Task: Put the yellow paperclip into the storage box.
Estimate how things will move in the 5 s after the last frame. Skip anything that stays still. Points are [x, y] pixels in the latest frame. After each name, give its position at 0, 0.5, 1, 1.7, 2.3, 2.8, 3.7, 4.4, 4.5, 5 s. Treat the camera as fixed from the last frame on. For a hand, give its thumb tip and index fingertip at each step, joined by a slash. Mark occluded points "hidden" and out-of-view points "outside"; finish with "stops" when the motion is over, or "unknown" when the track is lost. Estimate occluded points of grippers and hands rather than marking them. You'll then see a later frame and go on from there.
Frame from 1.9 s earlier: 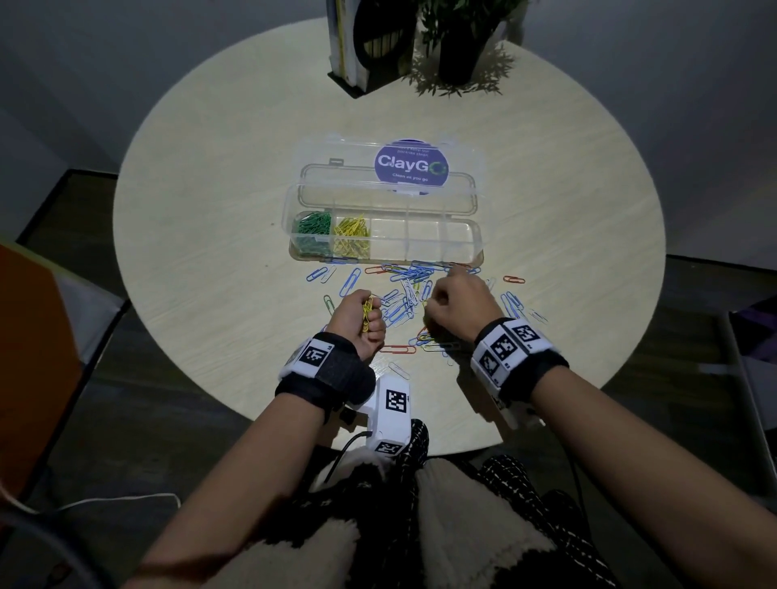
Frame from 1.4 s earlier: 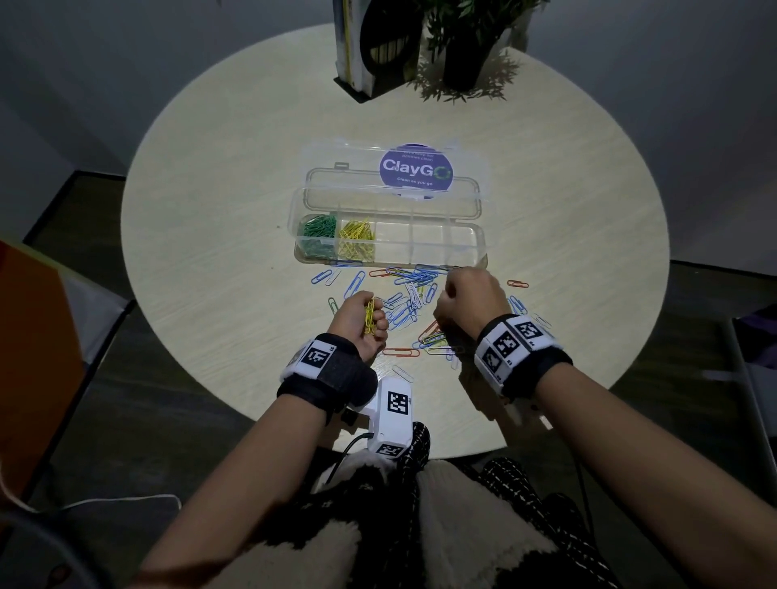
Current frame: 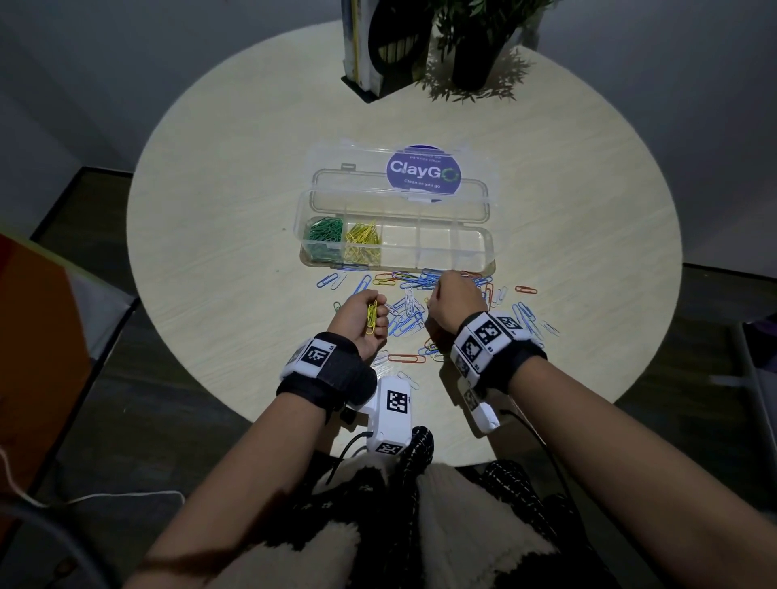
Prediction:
bunch of yellow paperclips: [371, 315] [364, 309] [341, 307] [349, 307] [348, 306] [350, 305] [380, 306] [392, 321] [391, 321] [364, 254]
left hand: [375, 295]/[380, 301] [358, 289]/[373, 294] [337, 288]/[348, 293] [345, 287]/[359, 290] [343, 290]/[359, 293] [346, 288]/[361, 292] [375, 287]/[389, 293] [385, 300]/[405, 309] [384, 300]/[406, 307] [360, 245]/[363, 257]
right hand: [439, 297]/[440, 302] [388, 270]/[383, 276] [401, 298]/[399, 285] [381, 274]/[372, 277] [410, 302]/[418, 297] [434, 291]/[429, 286] [404, 279]/[404, 278] [445, 328]/[447, 332] [443, 315]/[442, 319] [418, 248]/[417, 247]

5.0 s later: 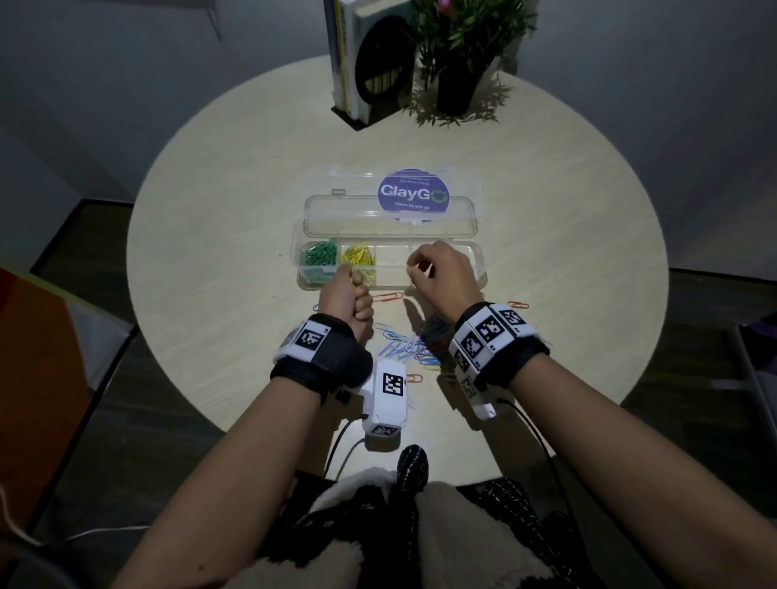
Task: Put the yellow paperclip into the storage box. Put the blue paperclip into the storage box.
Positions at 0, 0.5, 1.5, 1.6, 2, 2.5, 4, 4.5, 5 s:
left hand: [353, 268]/[356, 280] [361, 192]/[370, 219] [432, 358]/[437, 353] [433, 361]/[438, 347] [429, 336]/[434, 332] [439, 312]/[455, 312] [348, 213]/[358, 231] [367, 214]/[384, 236] [306, 303]/[312, 307]
right hand: [409, 269]/[408, 268] [422, 255]/[421, 261] [497, 344]/[489, 341] [512, 334]/[505, 332] [522, 336]/[514, 338] [519, 365]/[518, 360] [453, 282]/[443, 264] [442, 278]/[431, 262] [369, 306]/[364, 296]

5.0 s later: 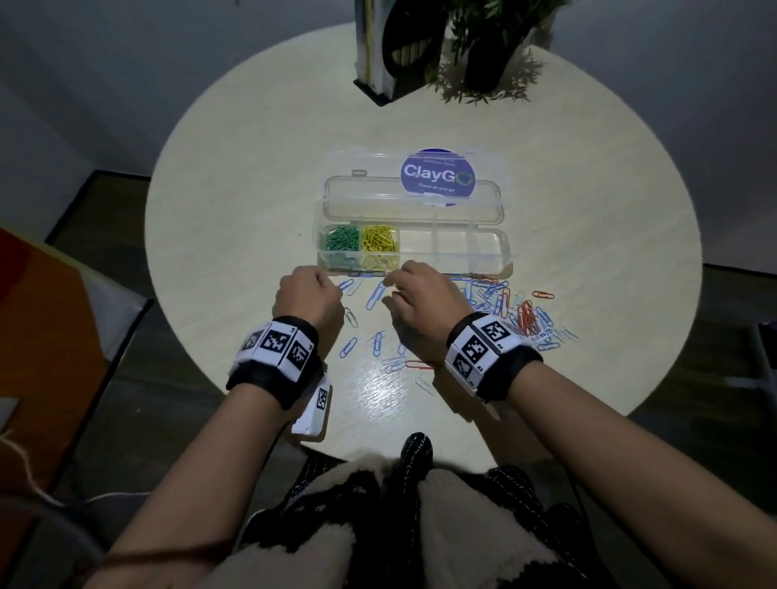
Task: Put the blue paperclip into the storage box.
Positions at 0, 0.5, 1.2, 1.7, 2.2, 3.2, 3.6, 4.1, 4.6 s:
bunch of blue paperclips: hidden hidden hidden hidden hidden [292, 323] [310, 326] [300, 320] [299, 320]
left hand: [327, 286]/[332, 290] [342, 314]/[348, 317] [332, 217]/[335, 211] [378, 289]/[368, 289] [351, 284]/[361, 280] [281, 301]/[300, 304] [302, 304]/[312, 309] [293, 301]/[303, 306] [293, 301]/[304, 304]
right hand: [392, 292]/[386, 281] [388, 336]/[385, 324] [399, 328]/[394, 327] [397, 323]/[391, 324] [391, 337]/[390, 340] [357, 340]/[350, 337] [328, 283]/[326, 287] [366, 304]/[361, 308] [368, 295]/[372, 291]

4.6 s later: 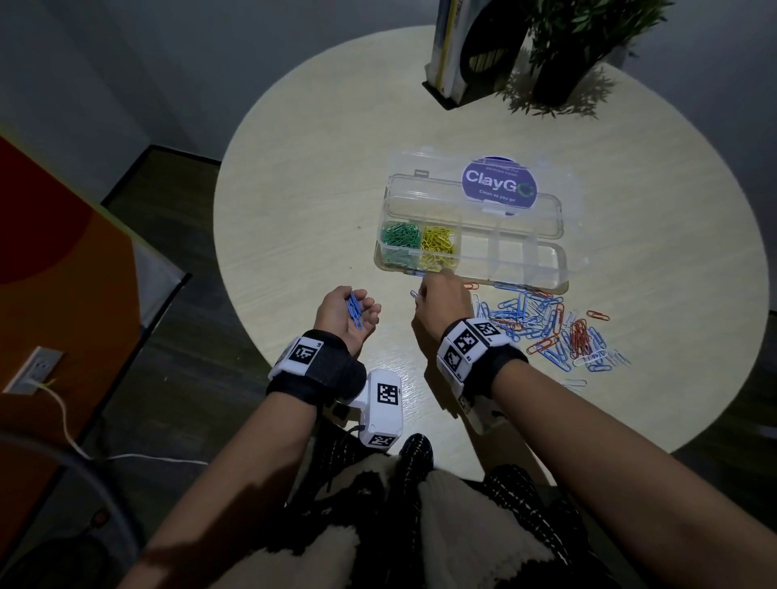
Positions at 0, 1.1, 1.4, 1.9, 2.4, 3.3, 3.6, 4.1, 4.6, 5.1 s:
bunch of blue paperclips: [354, 310] [368, 312] [383, 308] [422, 312] [445, 318] [472, 165] [470, 250] stops
left hand: [350, 290]/[363, 295] [364, 293]/[376, 297] [380, 289]/[401, 294] [429, 290]/[448, 299] [456, 296]/[485, 306] [488, 140]/[497, 167] [489, 189]/[496, 198] [493, 197]/[508, 212] [476, 291]/[486, 299] [474, 301]/[475, 303]
right hand: [423, 294]/[425, 291] [424, 298]/[430, 286] [423, 297]/[415, 296] [510, 316]/[510, 309] [499, 295]/[494, 298] [532, 264]/[523, 261] [534, 262]/[524, 260] [525, 286]/[515, 283] [521, 305]/[519, 309] [518, 318]/[517, 317]

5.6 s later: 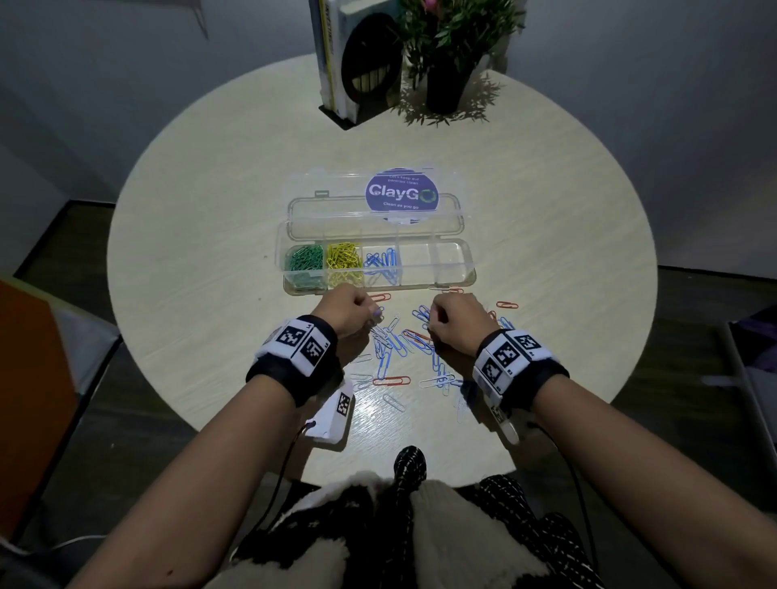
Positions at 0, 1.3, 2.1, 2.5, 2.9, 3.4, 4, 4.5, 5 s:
bunch of blue paperclips: hidden [358, 328] [359, 333] [344, 339] [327, 336] [316, 345] [347, 336] hidden hidden
left hand: [373, 306]/[378, 316] [360, 305]/[360, 313] [354, 311]/[373, 313] [346, 320]/[345, 331] [333, 318]/[329, 330] [322, 328]/[320, 337] [335, 309]/[364, 310] [365, 199]/[373, 226] [389, 219]/[396, 226]
right hand: [436, 313]/[437, 321] [431, 314]/[424, 318] [406, 312]/[402, 311] [399, 329]/[396, 330] [410, 334]/[413, 337] [391, 365]/[375, 362] [357, 315]/[355, 314] [426, 250]/[430, 253] [437, 252]/[438, 245]

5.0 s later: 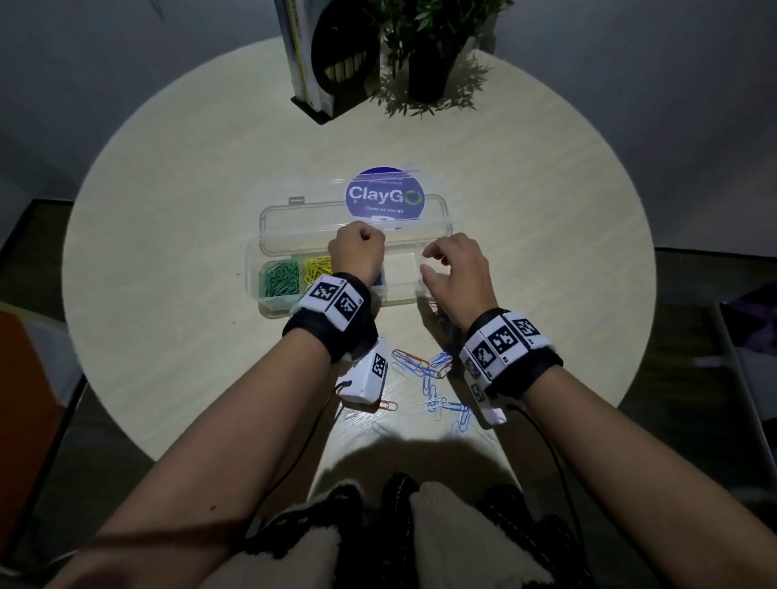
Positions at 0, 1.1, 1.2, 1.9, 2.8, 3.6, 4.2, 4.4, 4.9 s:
bunch of blue paperclips: hidden hidden hidden hidden hidden [387, 357] [370, 365] [371, 370] [372, 373]
left hand: [370, 231]/[379, 238] [361, 360]/[359, 367] [360, 355]/[361, 365] [328, 334]/[334, 343] [362, 324]/[357, 340] [381, 322]/[402, 336] [380, 333]/[375, 346] stops
right hand: [424, 267]/[425, 258] [420, 341]/[418, 343] [420, 345]/[417, 334] [378, 342]/[383, 333] [454, 319]/[441, 315] [409, 340]/[409, 339] [458, 305]/[456, 312] [464, 324]/[463, 314] [462, 328]/[458, 325]

